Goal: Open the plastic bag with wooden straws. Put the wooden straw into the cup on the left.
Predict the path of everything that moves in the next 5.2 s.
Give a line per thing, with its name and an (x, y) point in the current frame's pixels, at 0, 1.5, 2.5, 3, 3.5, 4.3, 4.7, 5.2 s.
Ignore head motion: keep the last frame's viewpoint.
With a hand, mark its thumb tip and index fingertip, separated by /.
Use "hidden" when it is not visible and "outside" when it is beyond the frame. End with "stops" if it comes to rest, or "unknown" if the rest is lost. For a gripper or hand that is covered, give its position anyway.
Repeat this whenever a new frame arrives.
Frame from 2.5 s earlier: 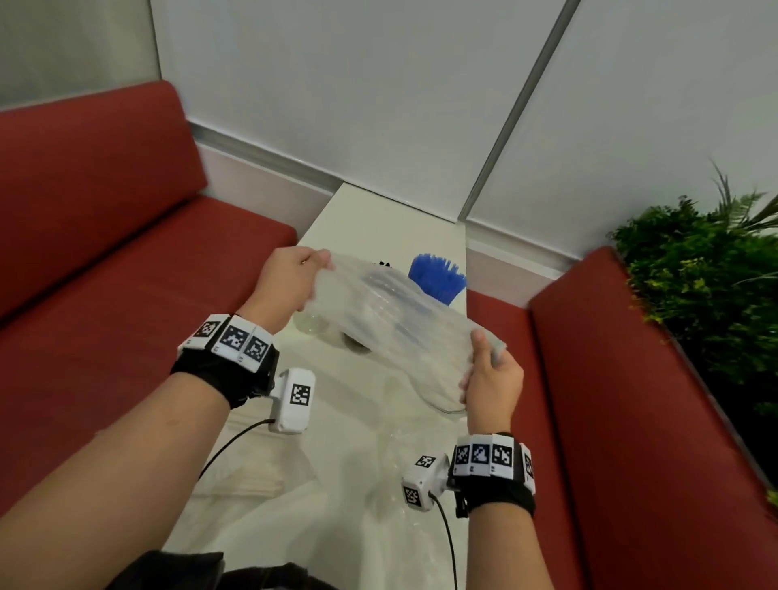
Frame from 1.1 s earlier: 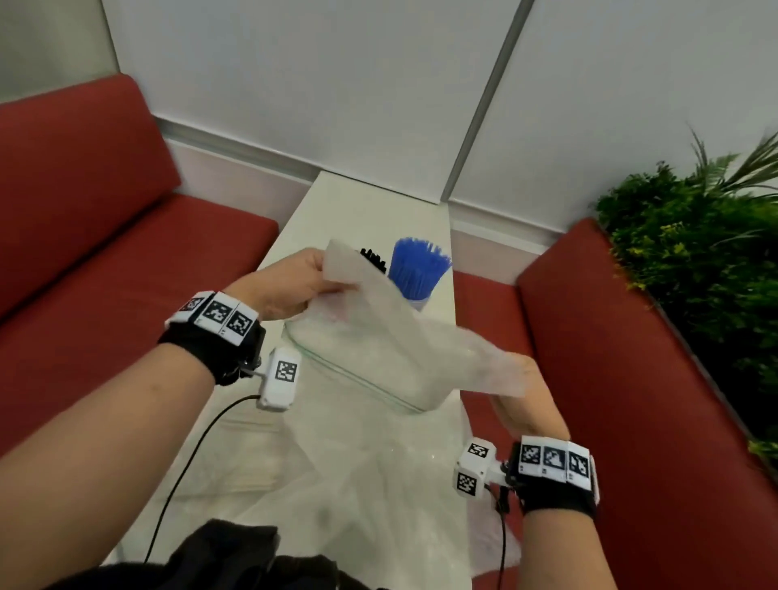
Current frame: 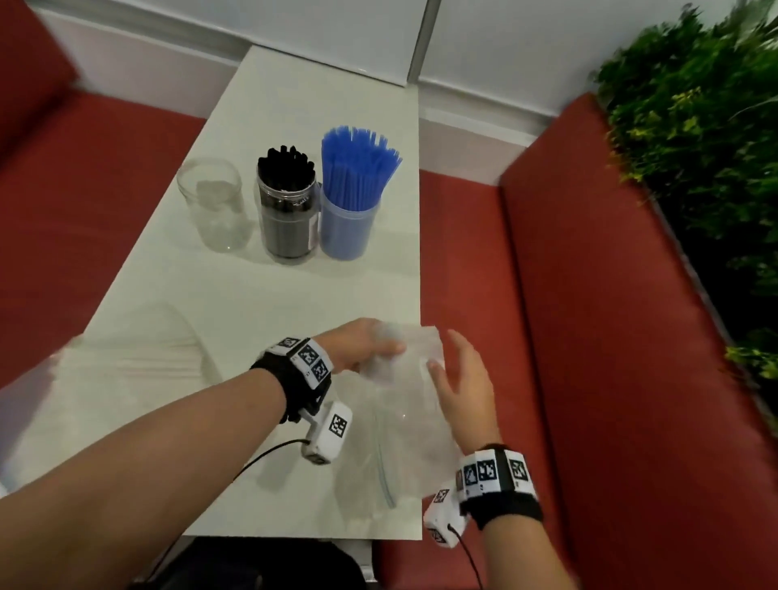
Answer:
empty clear zip bag: (407, 408) (286, 332) stops
clear zip bag of wooden straws: (122, 371) (94, 336) (175, 274) (180, 313) (175, 308) (164, 295) (150, 276) (161, 273)
bunch of wooden straws: hidden hidden hidden hidden hidden hidden (185, 267) (176, 234)
left hand: (405, 348)/(397, 350) (67, 259)/(79, 265) (131, 212)/(136, 215) (142, 272)/(150, 281) (147, 247)/(164, 258) (118, 243)/(145, 254) (99, 224)/(132, 243) (99, 210)/(125, 214)
right hand: (430, 362)/(448, 330) (69, 308)/(83, 307) (234, 242)/(212, 243) (193, 245)/(165, 266) (192, 220)/(195, 190) (177, 311)/(191, 303) (158, 270)/(163, 268) (149, 211)/(140, 208)

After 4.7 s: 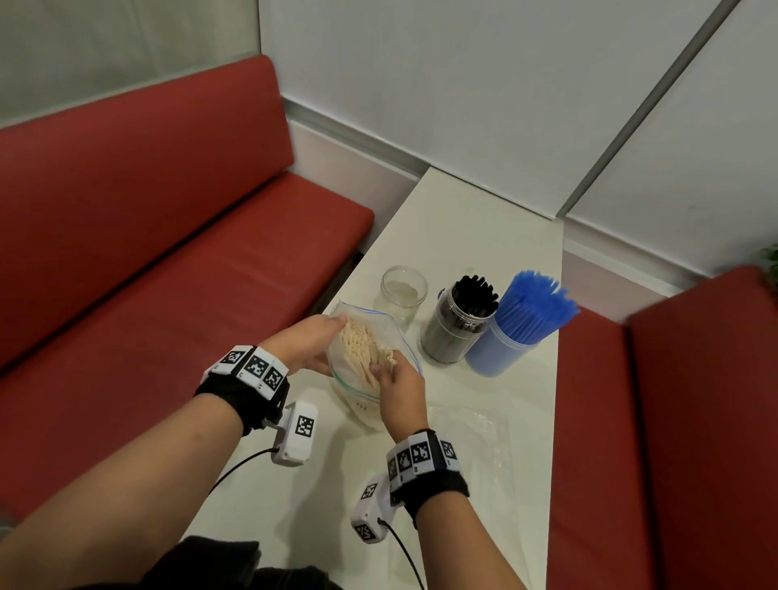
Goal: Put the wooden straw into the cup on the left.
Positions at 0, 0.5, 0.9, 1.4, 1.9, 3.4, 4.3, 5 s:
clear zip bag of wooden straws: (367, 369) (375, 368) (378, 362) (379, 355) (382, 356) (367, 367) (376, 357) (365, 364)
bunch of wooden straws: (384, 362) (396, 339) (443, 232) (421, 256) (400, 284) (400, 284) (400, 284) hidden
bunch of wooden straws: hidden hidden hidden hidden hidden (395, 329) (425, 257) hidden
left hand: (345, 318)/(358, 336) (349, 307)/(358, 310) (349, 301)/(361, 308) (355, 299)/(365, 308) (356, 299)/(366, 309) (346, 307)/(357, 320) (349, 301)/(357, 317) (337, 307)/(346, 318)
right hand: (375, 365)/(375, 362) (391, 322)/(385, 318) (461, 205)/(457, 199) (434, 233)/(427, 228) (419, 238)/(426, 225) (386, 331)/(385, 332) (432, 234)/(436, 234) (371, 341)/(370, 352)

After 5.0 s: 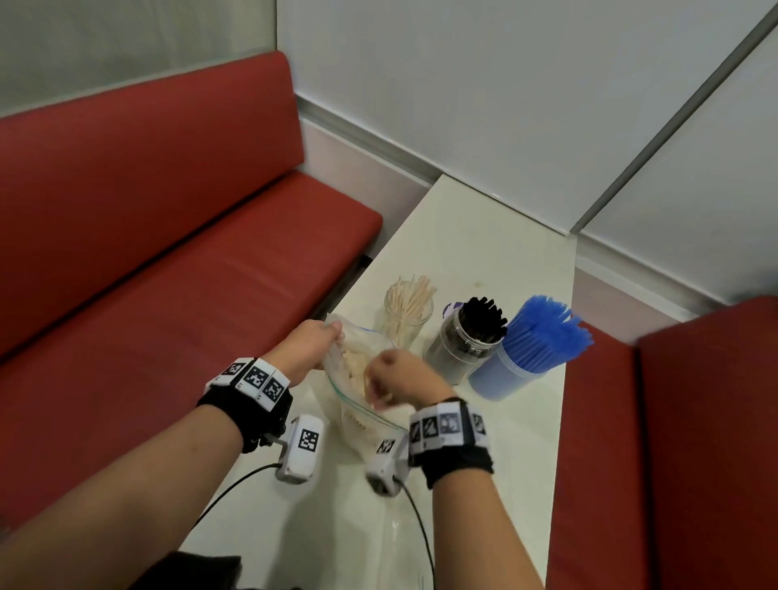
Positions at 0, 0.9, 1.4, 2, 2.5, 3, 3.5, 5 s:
clear zip bag of wooden straws: (362, 389) (367, 395) (374, 389) (380, 395) (380, 397) (375, 389) (369, 383) (378, 396)
bunch of wooden straws: hidden hidden (376, 393) (464, 250) (427, 294) hidden hidden hidden
left hand: (336, 326)/(345, 339) (359, 347)/(366, 355) (352, 345)/(364, 350) (356, 336)/(370, 344) (357, 334)/(368, 343) (358, 331)/(368, 340) (351, 338)/(355, 343) (349, 329)/(351, 342)
right hand: (370, 367)/(368, 378) (374, 395)/(380, 373) (371, 399)/(374, 398) (468, 243)/(459, 246) (426, 279)/(424, 283) (386, 288)/(410, 264) (399, 314)/(386, 308) (451, 293)/(448, 290)

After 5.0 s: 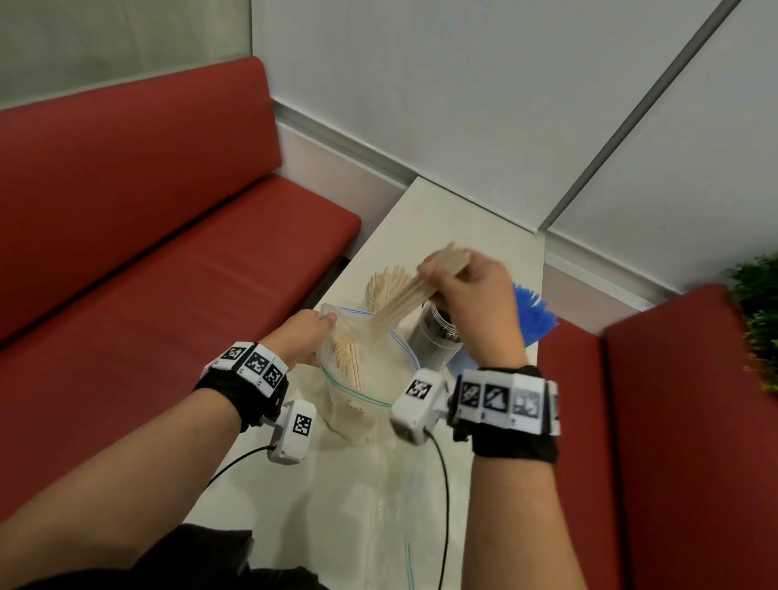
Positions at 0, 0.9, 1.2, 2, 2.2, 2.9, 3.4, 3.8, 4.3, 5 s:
clear zip bag of wooden straws: (362, 377) (353, 365) (353, 362) (353, 378) (352, 381) (350, 386) (348, 387) (345, 390) (354, 386) (351, 381)
bunch of wooden straws: hidden hidden hidden hidden hidden (353, 401) (357, 382) (369, 372) (451, 217) hidden
right hand: (427, 272)/(424, 269) (399, 249)/(415, 234) (389, 295)/(390, 275) (336, 397)/(348, 396) (340, 399)/(343, 402) (348, 410)/(338, 411) (347, 387)/(339, 379) (367, 365)/(360, 367) (457, 206)/(447, 207) (409, 260)/(413, 242)

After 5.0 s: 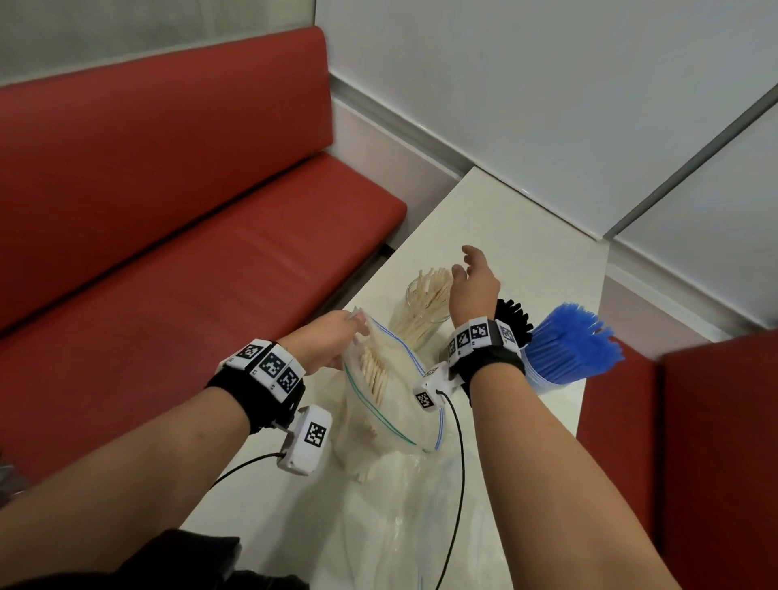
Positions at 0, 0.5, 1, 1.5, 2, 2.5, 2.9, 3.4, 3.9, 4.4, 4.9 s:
bunch of wooden straws: hidden hidden hidden (380, 393) (428, 339) (454, 277) hidden hidden hidden hidden hidden
left hand: (363, 314)/(370, 335) (358, 314)/(366, 335) (365, 328)/(371, 351) (356, 323)/(364, 344) (358, 323)/(365, 343) (362, 322)/(370, 342) (354, 318)/(362, 340) (361, 325)/(368, 347) (343, 329)/(352, 350) (369, 335)/(371, 357) (367, 323)/(366, 342)
right hand: (459, 268)/(465, 247) (440, 293)/(422, 279) (357, 401)/(379, 387) (378, 391)/(376, 390) (441, 316)/(432, 315) (473, 245)/(474, 244) (451, 276)/(458, 256) (440, 270)/(423, 216) (424, 280)/(414, 260) (365, 413)/(371, 408) (392, 401)/(399, 403)

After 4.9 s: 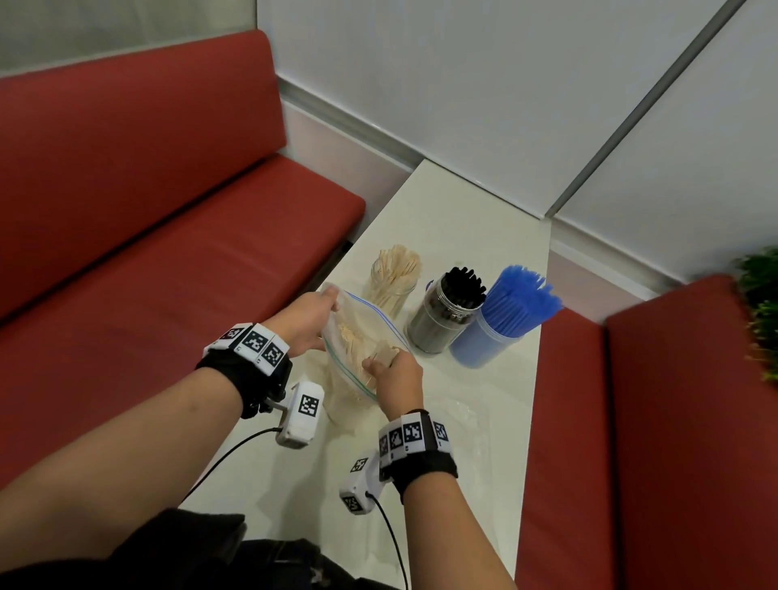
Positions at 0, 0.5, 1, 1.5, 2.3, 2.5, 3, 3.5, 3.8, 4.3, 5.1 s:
clear zip bag of wooden straws: (356, 359) (363, 364) (367, 355) (364, 352) (361, 348) (362, 348) (357, 364) (356, 362) (354, 361) (354, 351) (357, 342)
bunch of wooden straws: (377, 362) (390, 339) (425, 231) hidden hidden hidden hidden hidden hidden hidden hidden
bunch of wooden straws: hidden hidden hidden hidden hidden hidden hidden (367, 349) (362, 348) (373, 337) (414, 246)
left hand: (337, 292)/(338, 308) (341, 291)/(344, 308) (337, 290)/(340, 305) (334, 291)/(338, 305) (333, 284)/(336, 304) (335, 285)/(338, 305) (338, 299)/(345, 325) (332, 293)/(343, 318) (339, 294)/(347, 315) (333, 284)/(337, 304) (321, 278)/(332, 302)
right hand: (367, 361)/(373, 364) (388, 331)/(380, 330) (436, 213)/(429, 212) (409, 234)/(404, 224) (386, 258)/(405, 241) (401, 249)/(388, 242) (347, 373)/(357, 374) (362, 357)/(367, 349) (350, 357)/(343, 345) (366, 342)/(359, 341) (417, 231)/(413, 227)

